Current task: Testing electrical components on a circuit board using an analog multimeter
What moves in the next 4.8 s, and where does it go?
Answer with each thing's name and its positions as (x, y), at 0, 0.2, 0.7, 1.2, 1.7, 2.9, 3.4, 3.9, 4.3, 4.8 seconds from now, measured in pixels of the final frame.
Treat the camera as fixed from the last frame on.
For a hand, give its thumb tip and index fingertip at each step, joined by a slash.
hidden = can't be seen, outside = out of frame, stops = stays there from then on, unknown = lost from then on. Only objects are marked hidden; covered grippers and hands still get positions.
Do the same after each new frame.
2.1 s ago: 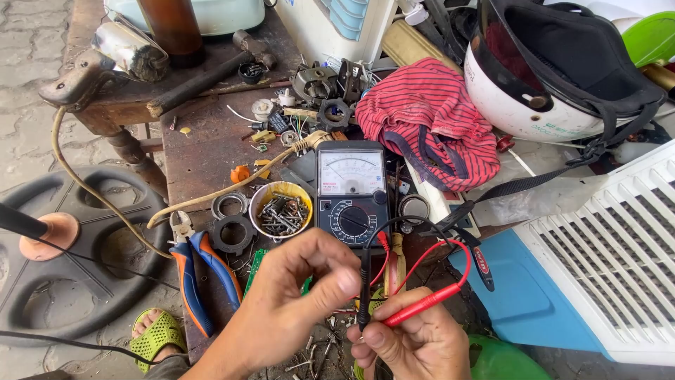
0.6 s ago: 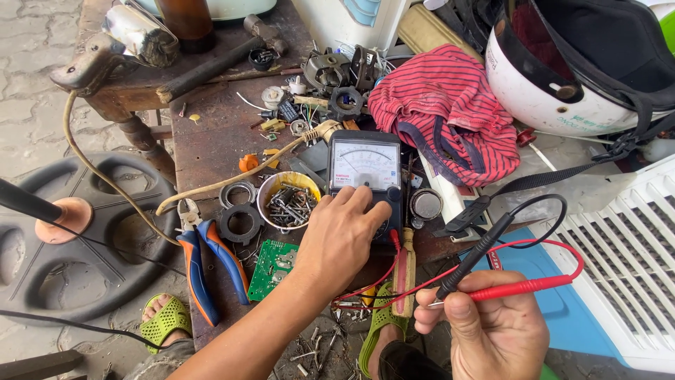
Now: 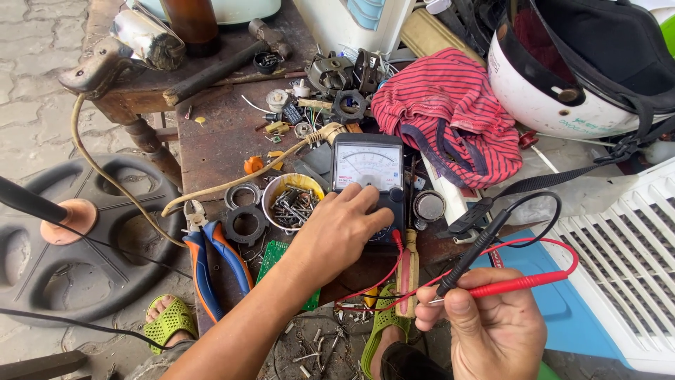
red test probe: (509, 285) (510, 284) (509, 284) (498, 283) (491, 280) (370, 288) (374, 286) (393, 284) (489, 266) (507, 274)
black test probe: (472, 253) (471, 252) (469, 251) (459, 251) (453, 249) (310, 264) (305, 263) (335, 274) (441, 236) (456, 243)
left hand: (372, 224)/(378, 224) (374, 225)/(368, 222) (379, 221)/(371, 216) (367, 212)/(376, 216) (374, 216)/(373, 218) (315, 302)/(297, 315) (312, 303)/(288, 312) (322, 282)/(321, 287) (370, 230)/(367, 210) (382, 218)/(371, 216)
right hand: (456, 290)/(463, 283) (452, 291)/(459, 283) (452, 291)/(460, 284) (442, 291)/(450, 282) (439, 287)/(448, 280) (326, 317)/(338, 307) (326, 316)/(336, 308) (343, 309)/(355, 299) (447, 278)/(448, 275) (466, 287)/(462, 282)

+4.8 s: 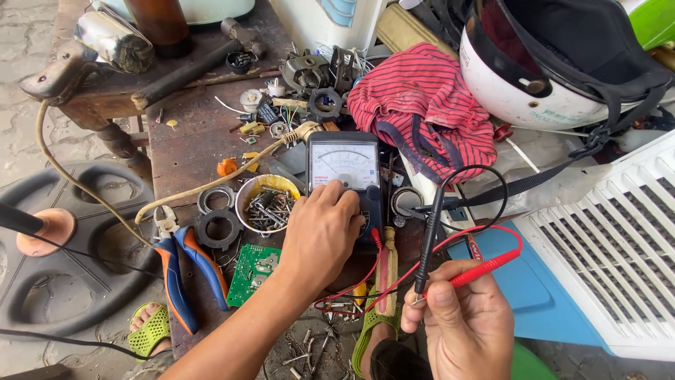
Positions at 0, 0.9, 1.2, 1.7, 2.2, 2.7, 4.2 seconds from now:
red test probe: (480, 270) (469, 266) (468, 265) (440, 278) (372, 279) (350, 284) (370, 280)
black test probe: (429, 241) (417, 236) (416, 236) (383, 248) (309, 259) (280, 266) (291, 263)
left hand: (360, 217)/(348, 216) (342, 215)/(351, 218) (354, 217)/(351, 219) (335, 245)/(372, 239) (312, 292)/(296, 308) (280, 294)/(257, 319) (292, 297)/(280, 313)
right hand: (439, 285)/(437, 280) (427, 278)/(428, 274) (427, 279)/(428, 275) (387, 293)/(398, 286) (325, 307)/(338, 297) (302, 313)/(317, 302) (325, 305)/(334, 297)

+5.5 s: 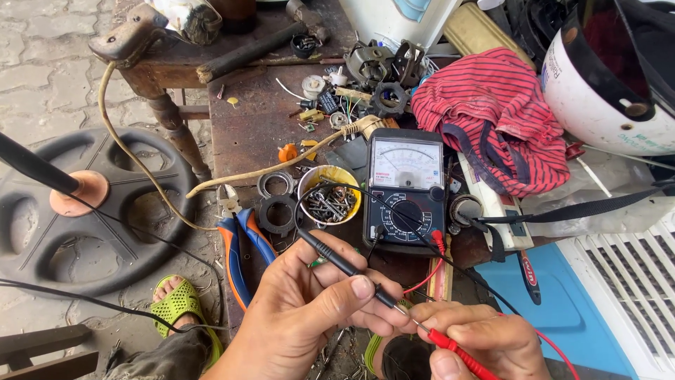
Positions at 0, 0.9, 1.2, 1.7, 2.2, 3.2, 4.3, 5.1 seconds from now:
red test probe: (464, 358) (460, 356) (420, 341) (402, 316) (396, 310) (398, 307) (396, 307) (394, 302)
black test probe: (346, 266) (345, 267) (311, 267) (312, 302) (317, 299) (316, 300) (323, 299) (321, 299)
left hand: (364, 287)/(357, 268) (366, 288)/(357, 270) (339, 277)/(333, 267) (335, 297)/(328, 292) (337, 295)/(333, 291) (336, 297)/(333, 292) (337, 292)/(331, 297) (336, 290)/(329, 297)
right hand: (439, 358)/(459, 333) (436, 352)/(451, 331) (385, 311)/(395, 306) (379, 295)/(384, 293) (372, 292)/(378, 292) (373, 291)/(379, 293) (372, 287)/(377, 291) (372, 284)/(377, 285)

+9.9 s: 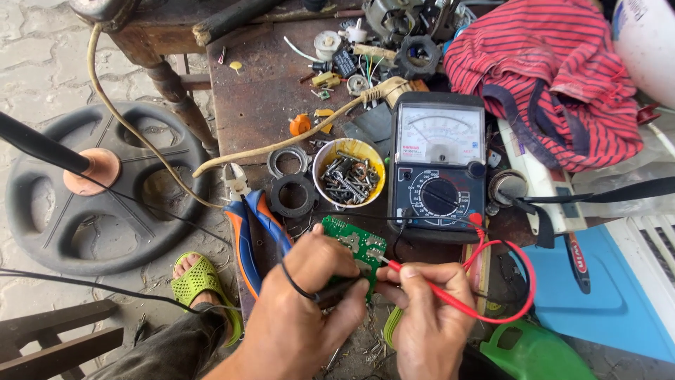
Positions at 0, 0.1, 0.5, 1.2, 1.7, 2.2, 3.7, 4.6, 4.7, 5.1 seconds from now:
red test probe: (432, 289) (450, 288) (427, 293) (510, 306) (546, 305) (539, 310) (540, 313) (571, 303) (561, 302) (523, 309)
black test probe: (337, 287) (304, 273) (255, 221) (253, 281) (261, 289) (259, 291) (276, 314) (290, 309) (288, 303) (285, 299)
green circuit board: (353, 252) (353, 252) (339, 261) (354, 316) (367, 295) (371, 287) (405, 298) (414, 314) (403, 313) (383, 310)
blue and orange cutting pliers: (251, 222) (251, 222) (241, 206) (205, 229) (194, 241) hidden hidden hidden hidden hidden
left hand: (364, 283)/(355, 278) (345, 266)/(333, 260) (278, 248)/(295, 241) (332, 291)/(348, 258) (338, 291)/(354, 259) (335, 288)/(352, 252) (359, 317)/(370, 273) (359, 298)/(363, 283) (352, 294)/(356, 290) (338, 262)/(313, 319)
right hand: (411, 269)/(413, 274) (432, 270)/(432, 270) (377, 279)/(398, 269) (447, 303)/(485, 280) (479, 324)/(530, 291) (458, 342)/(515, 287) (456, 329)/(516, 282) (483, 349)/(477, 332) (528, 345)/(487, 333) (441, 332)/(503, 296)

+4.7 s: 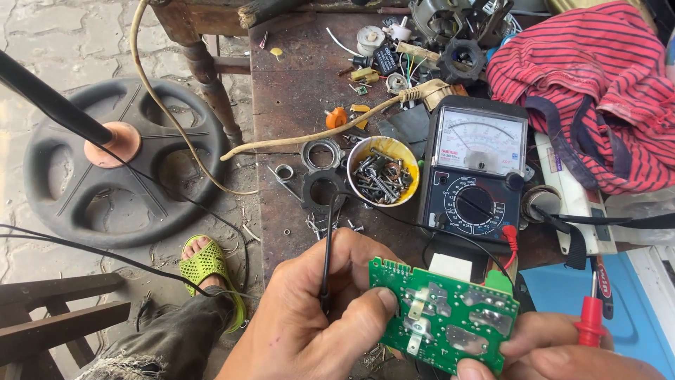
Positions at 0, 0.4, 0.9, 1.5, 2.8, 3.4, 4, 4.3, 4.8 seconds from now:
red test probe: (590, 325) (560, 328) (515, 312) (451, 288) (452, 286) (432, 284) (431, 305) (469, 298) (443, 305)
black test probe: (324, 296) (323, 291) (317, 277) (318, 266) (305, 221) (314, 229) (318, 230) (312, 224) (298, 223)
green circuit board: (442, 319) (434, 312) (408, 297) (380, 278) (379, 274) stops
left hand: (390, 293)/(394, 290) (381, 260)/(350, 314) (364, 238)/(340, 313) (339, 268)/(356, 257) (318, 225)/(307, 223) (337, 244)/(338, 233) (343, 242)/(341, 233) (337, 239)/(335, 229) (320, 239)/(314, 228)
right hand: (551, 365)/(507, 348) (468, 343)/(538, 313) (444, 312)/(484, 279) (409, 285)/(421, 271) (404, 273)/(421, 263) (395, 263)/(406, 266) (393, 283)/(405, 280) (431, 271)/(445, 270) (410, 287)/(420, 281)

